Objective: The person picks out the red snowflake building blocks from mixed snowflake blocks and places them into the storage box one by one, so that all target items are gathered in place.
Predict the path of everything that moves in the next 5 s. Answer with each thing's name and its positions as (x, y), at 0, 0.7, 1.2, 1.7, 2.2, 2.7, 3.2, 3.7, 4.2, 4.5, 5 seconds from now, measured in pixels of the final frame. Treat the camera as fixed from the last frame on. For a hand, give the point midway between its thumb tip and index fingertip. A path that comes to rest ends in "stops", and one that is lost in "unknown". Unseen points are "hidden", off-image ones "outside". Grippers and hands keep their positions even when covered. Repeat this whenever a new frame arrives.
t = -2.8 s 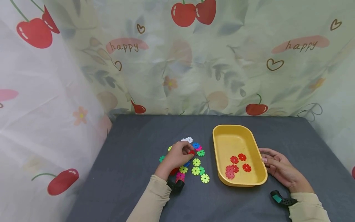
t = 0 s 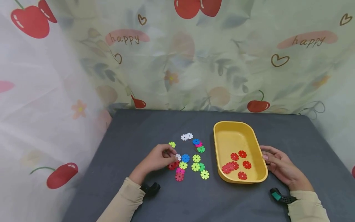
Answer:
red snowflake block: (172, 166) (173, 165) (174, 163) (176, 161) (190, 154) (211, 153) (229, 167) stops
left hand: (177, 156) (175, 162) (175, 161) (179, 160) (193, 154) (212, 152) (222, 154) (207, 148) (185, 146) (179, 148) (178, 154)

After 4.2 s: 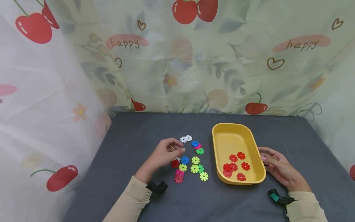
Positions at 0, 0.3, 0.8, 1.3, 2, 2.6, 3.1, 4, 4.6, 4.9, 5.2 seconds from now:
red snowflake block: (175, 163) (175, 163) (175, 163) (176, 163) (175, 161) (179, 162) (195, 156) (238, 169) stops
left hand: (184, 148) (179, 150) (177, 156) (178, 159) (177, 158) (180, 158) (195, 154) (221, 156) (204, 154) (193, 155) (184, 160)

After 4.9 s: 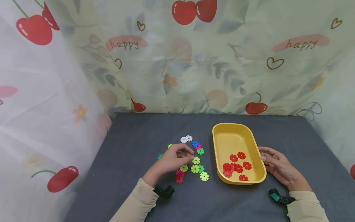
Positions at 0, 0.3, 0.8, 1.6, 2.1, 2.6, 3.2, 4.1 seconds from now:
red snowflake block: (179, 179) (179, 179) (179, 179) (179, 177) (179, 174) (180, 171) (192, 164) (219, 155)
left hand: (193, 155) (184, 160) (179, 170) (180, 171) (180, 171) (180, 170) (193, 162) (219, 155)

